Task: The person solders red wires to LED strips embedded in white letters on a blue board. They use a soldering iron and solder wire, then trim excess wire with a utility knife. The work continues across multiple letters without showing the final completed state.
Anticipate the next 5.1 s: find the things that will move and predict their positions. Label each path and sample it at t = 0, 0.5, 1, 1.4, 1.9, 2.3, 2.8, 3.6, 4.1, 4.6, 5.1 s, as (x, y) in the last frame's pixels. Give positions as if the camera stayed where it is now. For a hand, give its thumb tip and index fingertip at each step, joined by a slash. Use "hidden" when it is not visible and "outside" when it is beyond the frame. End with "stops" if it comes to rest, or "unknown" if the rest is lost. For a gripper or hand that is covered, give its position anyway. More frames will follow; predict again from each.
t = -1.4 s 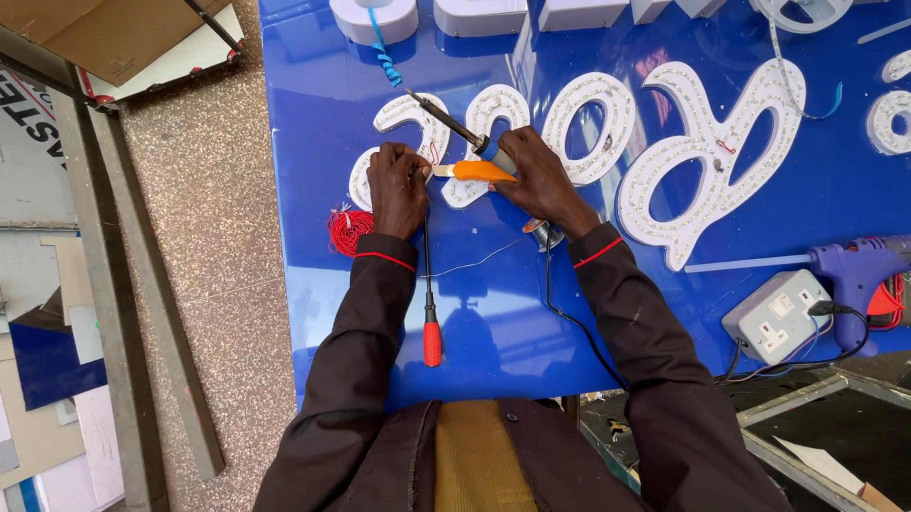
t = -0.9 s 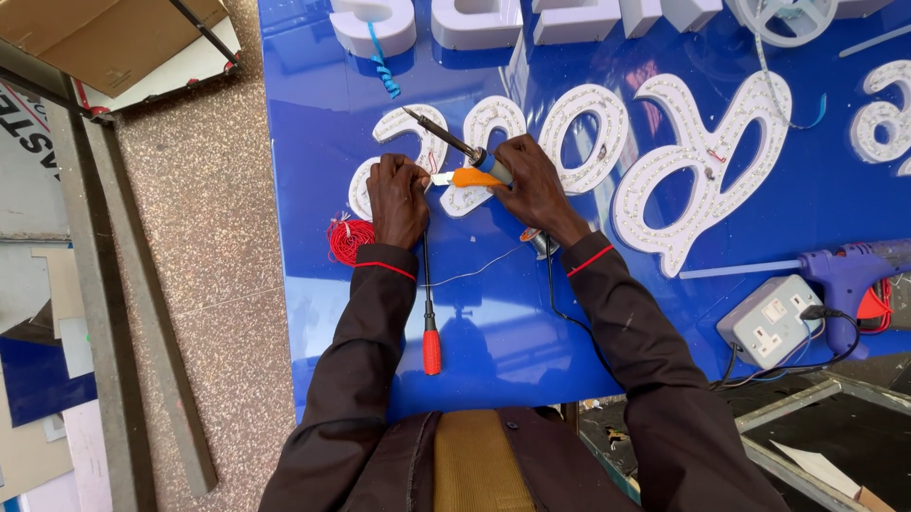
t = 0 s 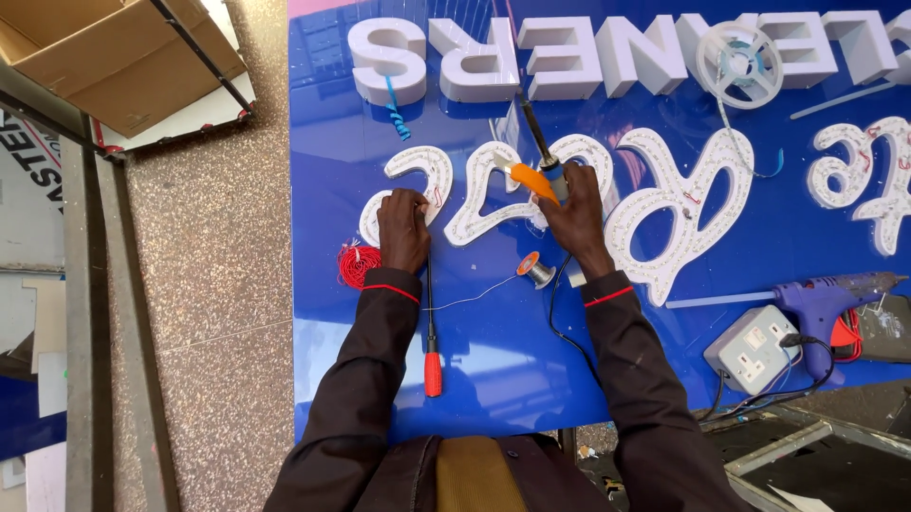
soldering iron: (548, 161) (556, 191) (586, 229) (615, 278) (559, 299) (484, 325) (446, 315) (552, 325) (643, 332) (619, 318) (620, 316)
orange utility knife: (532, 181) (536, 207) (565, 243) (594, 291) (524, 311) (452, 329) (435, 325) (536, 331) (618, 326) (582, 309) (571, 309)
coil of red wire: (359, 265) (359, 265) (359, 265) (359, 265) (359, 265) (359, 265) (370, 284) (469, 328) (513, 320) stops
spool of solder wire: (535, 270) (535, 270) (535, 270) (535, 270) (535, 270) (535, 270) (535, 270) (535, 270) (535, 270) (549, 252) (519, 233)
red-handled screwdriver: (431, 343) (431, 343) (431, 343) (431, 343) (431, 343) (431, 343) (431, 343) (488, 334) (526, 329) stops
left hand: (423, 205)/(426, 210) (437, 230)/(442, 229) (434, 226)/(432, 225) (429, 225)/(430, 222) (418, 284)/(418, 285) (355, 306)/(358, 303) (386, 308)/(380, 279) (489, 346)/(482, 311) (515, 320)/(526, 294) (551, 265)/(562, 237) (519, 236)/(514, 213)
right hand: (538, 195)/(550, 178) (543, 229)/(560, 217) (570, 261)/(591, 264) (597, 305)/(619, 312) (516, 330)/(538, 318) (443, 340)/(466, 341) (421, 341)/(439, 348) (520, 349)/(528, 353) (605, 340)/(607, 345) (583, 323)/(588, 327) (584, 325)/(589, 332)

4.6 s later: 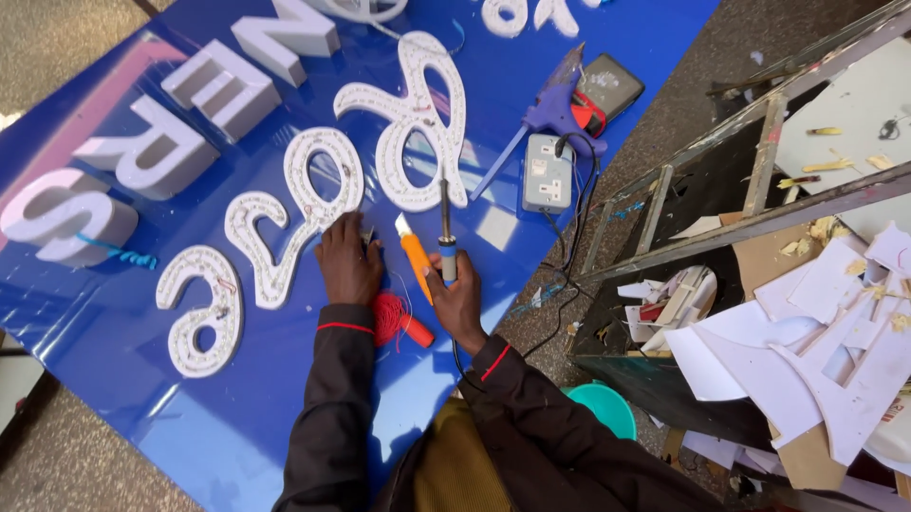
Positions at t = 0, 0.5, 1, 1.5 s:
soldering iron: (447, 238) (449, 235) (445, 234) (455, 256)
spool of solder wire: (366, 236) (310, 250) (309, 310) (300, 318)
left hand: (378, 243)/(361, 217) (310, 252)/(289, 239) (317, 312)/(305, 292) (339, 321)/(303, 295)
right hand: (428, 265)/(434, 264) (433, 264)/(440, 266) (431, 264)/(436, 265) (442, 285)/(446, 282)

